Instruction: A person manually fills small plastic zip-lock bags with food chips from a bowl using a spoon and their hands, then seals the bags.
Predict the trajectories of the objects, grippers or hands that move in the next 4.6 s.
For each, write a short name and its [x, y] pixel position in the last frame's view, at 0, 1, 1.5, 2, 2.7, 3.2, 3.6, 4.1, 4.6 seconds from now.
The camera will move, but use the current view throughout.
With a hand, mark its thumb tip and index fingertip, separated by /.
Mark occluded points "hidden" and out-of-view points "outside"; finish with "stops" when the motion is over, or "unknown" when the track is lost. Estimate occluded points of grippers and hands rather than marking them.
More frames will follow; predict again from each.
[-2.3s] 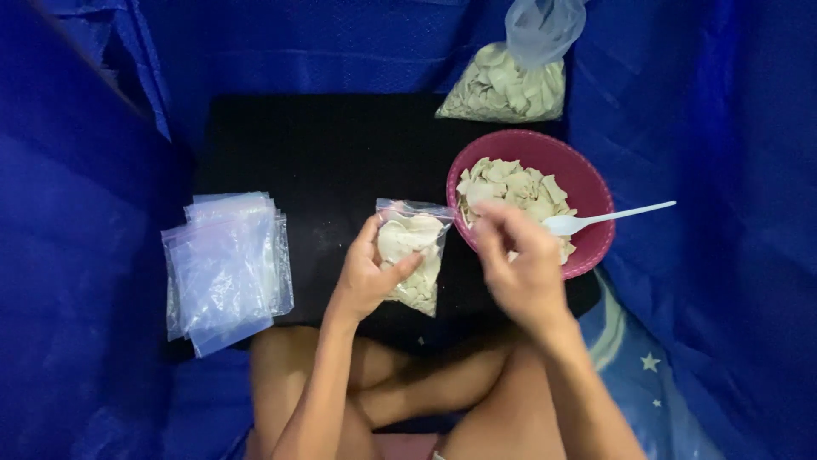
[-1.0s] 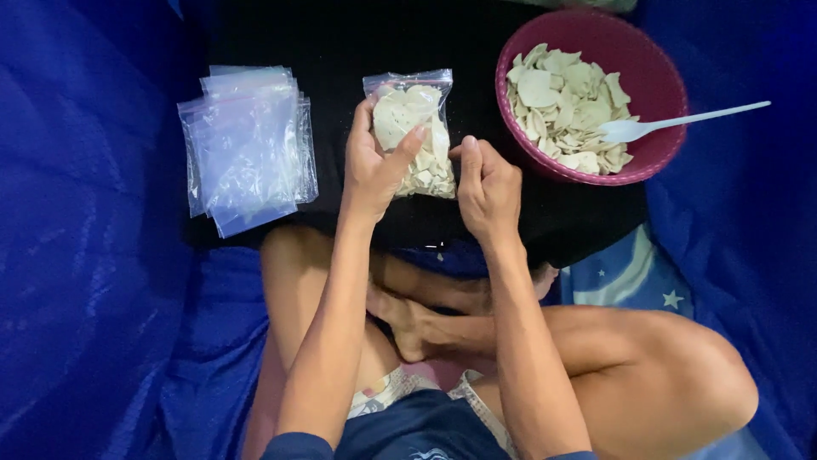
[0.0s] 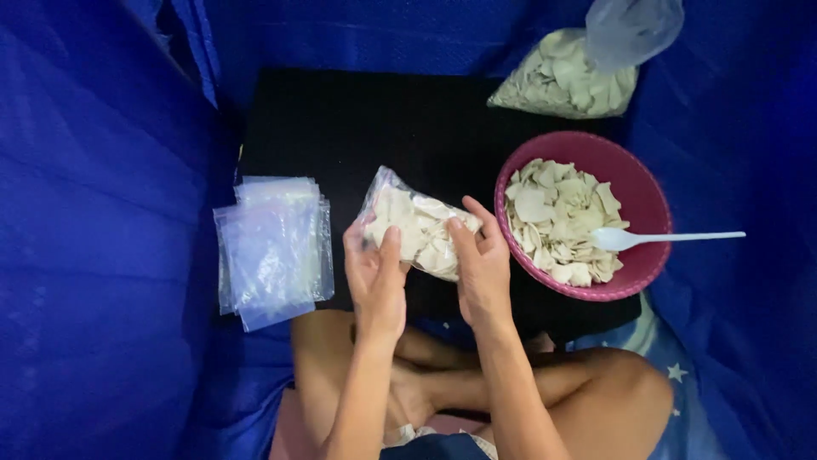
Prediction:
small zip-lock bag of chips: [416, 227] [398, 251] [398, 253] [396, 247] [390, 233] [399, 252] [402, 249] [395, 234] [447, 227]
left hand: [397, 229]/[374, 208] [375, 244]/[374, 238] [360, 239]/[366, 234] [348, 234]/[352, 224] [369, 233]/[351, 216] [335, 239]/[381, 233] [348, 244]/[387, 215] [353, 224]/[377, 197] [415, 214]/[450, 188]
right hand: [457, 223]/[469, 200] [441, 214]/[437, 194] [407, 229]/[421, 196] [412, 238]/[429, 202] [422, 219]/[438, 185] [415, 211]/[421, 193] [403, 207]/[400, 184] [469, 249]/[465, 213] [638, 274]/[635, 240]

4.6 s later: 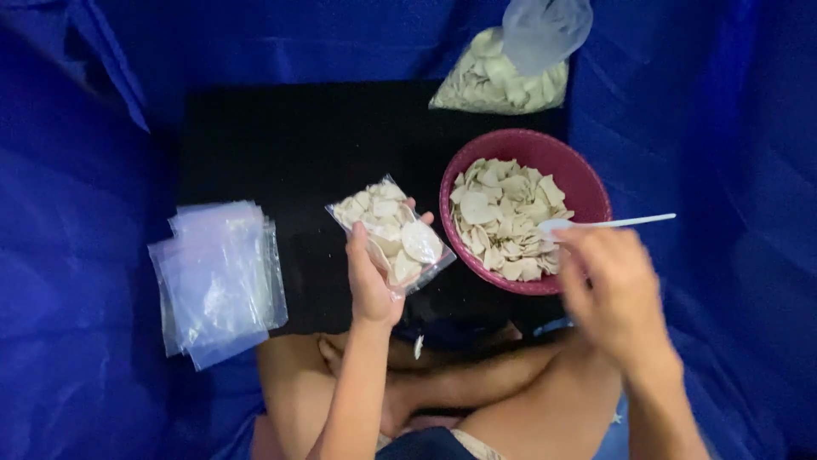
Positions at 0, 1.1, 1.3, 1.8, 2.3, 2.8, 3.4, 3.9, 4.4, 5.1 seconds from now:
small zip-lock bag of chips: [389, 236] [353, 264] [353, 263] [365, 254] [363, 241] [364, 244] [387, 241] stops
white plastic spoon: [600, 226] [600, 226] [600, 226] [600, 226] [600, 226] [600, 226] [614, 219] [574, 233] [592, 232] [568, 225]
single pale chip: hidden [400, 392] [406, 337] [396, 296] hidden hidden hidden hidden hidden hidden
left hand: [355, 227]/[390, 198] [320, 259]/[329, 229] [310, 262]/[333, 231] [328, 256]/[342, 223] [319, 244]/[346, 210] [320, 235]/[343, 208] [353, 226]/[370, 205] stops
right hand: [565, 262]/[558, 232] [407, 399]/[402, 394] [417, 343]/[426, 335] [395, 295]/[416, 287] [396, 285]/[395, 279] [498, 275]/[487, 267] [621, 230]/[612, 238] [567, 239]/[556, 242] [601, 234]/[600, 240] [562, 231]/[555, 227]

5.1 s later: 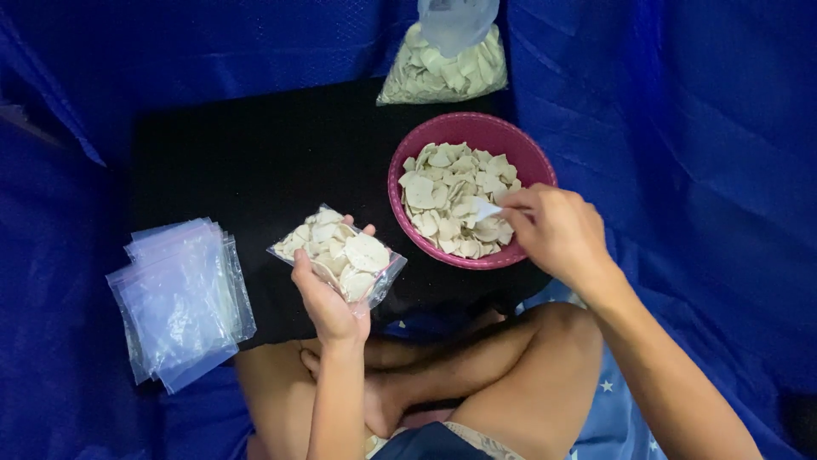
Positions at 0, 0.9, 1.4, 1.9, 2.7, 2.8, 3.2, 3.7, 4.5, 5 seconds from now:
small zip-lock bag of chips: [337, 256] [336, 253] [332, 255] [337, 254] [333, 248] [331, 248] [323, 249] [317, 248] stops
white plastic spoon: [513, 208] [520, 221] [518, 214] [534, 215] [431, 259] [419, 257] [412, 238] [385, 243] [467, 219] [500, 239]
left hand: [297, 248]/[319, 223] [290, 246]/[314, 221] [288, 249]/[310, 223] [293, 246]/[315, 221] [287, 247]/[312, 217] [283, 247]/[308, 214] [272, 260]/[297, 222] [259, 253]/[289, 217] [269, 261]/[289, 217] [270, 258]/[291, 224]
right hand: [510, 215]/[504, 213] [526, 227]/[519, 219] [507, 221]/[501, 216] [530, 220]/[524, 216] [425, 265]/[421, 259] [410, 261]/[408, 255] [415, 239]/[431, 253] [395, 238]/[409, 253] [476, 220]/[490, 232] [481, 229]/[487, 207]

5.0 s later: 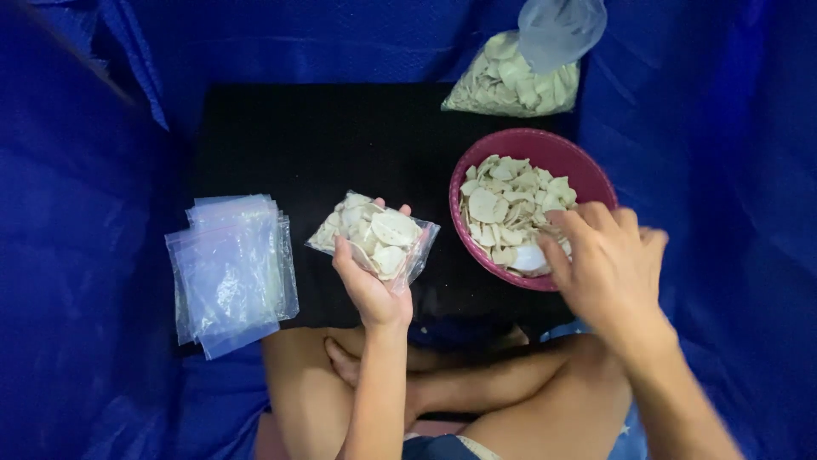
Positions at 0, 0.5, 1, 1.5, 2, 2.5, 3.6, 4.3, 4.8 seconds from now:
small zip-lock bag of chips: [374, 239] [343, 244] [356, 248] [362, 251] [375, 254] [379, 248] [378, 249] [369, 240] [336, 211]
left hand: [334, 234]/[355, 206] [292, 258]/[288, 224] [332, 263]/[324, 248] [346, 258]/[343, 247] [375, 250]/[362, 237] [367, 245]/[357, 226] [359, 248]/[353, 228] [351, 237]/[346, 221] [335, 216]/[331, 209]
right hand: [544, 244]/[553, 223] [401, 246]/[396, 252] [394, 207]/[390, 214] [389, 219]/[399, 198] [373, 234]/[398, 191] [399, 212]/[389, 208] [404, 205]/[397, 197] [367, 215]/[373, 218] [386, 216]/[371, 208]

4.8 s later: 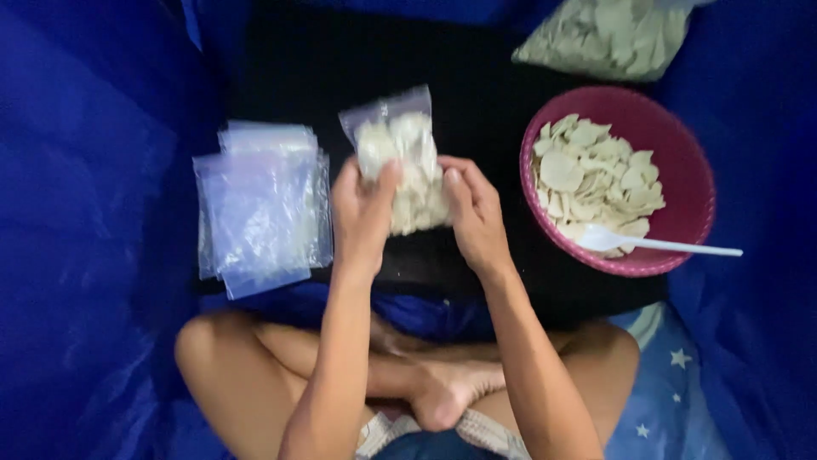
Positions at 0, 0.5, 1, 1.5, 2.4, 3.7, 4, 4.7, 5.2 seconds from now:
small zip-lock bag of chips: [398, 161] [410, 154] [414, 155] [417, 161] [429, 302] [408, 287] [409, 293] [420, 302] [420, 297]
left hand: [400, 167]/[392, 158] [411, 160]/[404, 146] [414, 158]/[409, 145] [417, 161]/[413, 153] [430, 309]/[421, 293] [408, 293]/[399, 278] [410, 301]/[401, 285] [418, 312]/[408, 292] [424, 302]/[416, 284]
right hand: [453, 175]/[435, 163] [430, 192]/[432, 162] [434, 197]/[441, 165] [439, 195]/[448, 157] [454, 340]/[451, 331] [477, 332]/[473, 324] [446, 330]/[445, 330] [486, 282]/[477, 269] [448, 285]/[447, 252]

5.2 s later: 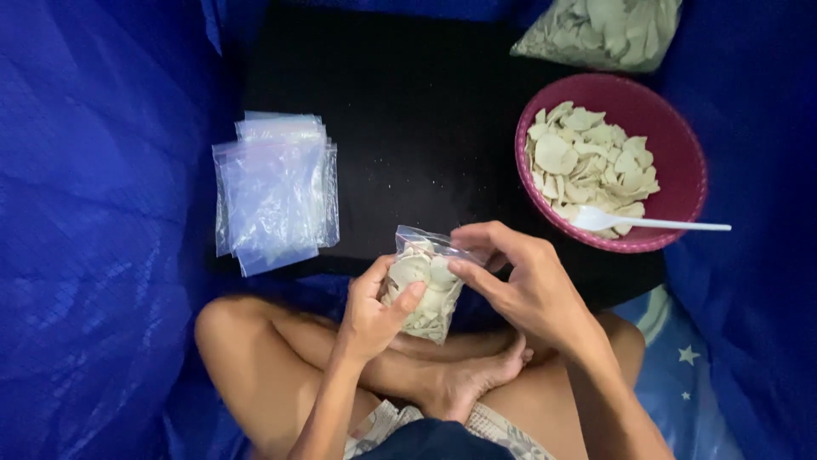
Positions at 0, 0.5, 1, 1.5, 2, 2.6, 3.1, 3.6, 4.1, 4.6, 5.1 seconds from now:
small zip-lock bag of chips: [425, 282] [418, 145] [416, 147] [409, 155] [398, 157] [389, 163] [389, 164] [387, 164] [393, 163] [404, 151] [404, 151]
left hand: [429, 289]/[421, 271] [394, 143]/[410, 146] [407, 126]/[388, 125] [387, 110]/[393, 110] [387, 137]/[399, 149] [407, 145]/[365, 115] [396, 143]/[358, 114] [406, 141]/[350, 110] [410, 162]/[394, 140] [421, 168]/[405, 130] [423, 166]/[409, 134]
right hand: [453, 268]/[451, 236] [429, 174]/[424, 162] [418, 178]/[421, 153] [415, 185]/[415, 164] [423, 182]/[425, 152] [415, 187]/[422, 156] [430, 178]/[427, 155] [422, 188]/[424, 159] [414, 201]/[423, 163] [422, 186]/[427, 155] [423, 185]/[429, 155]

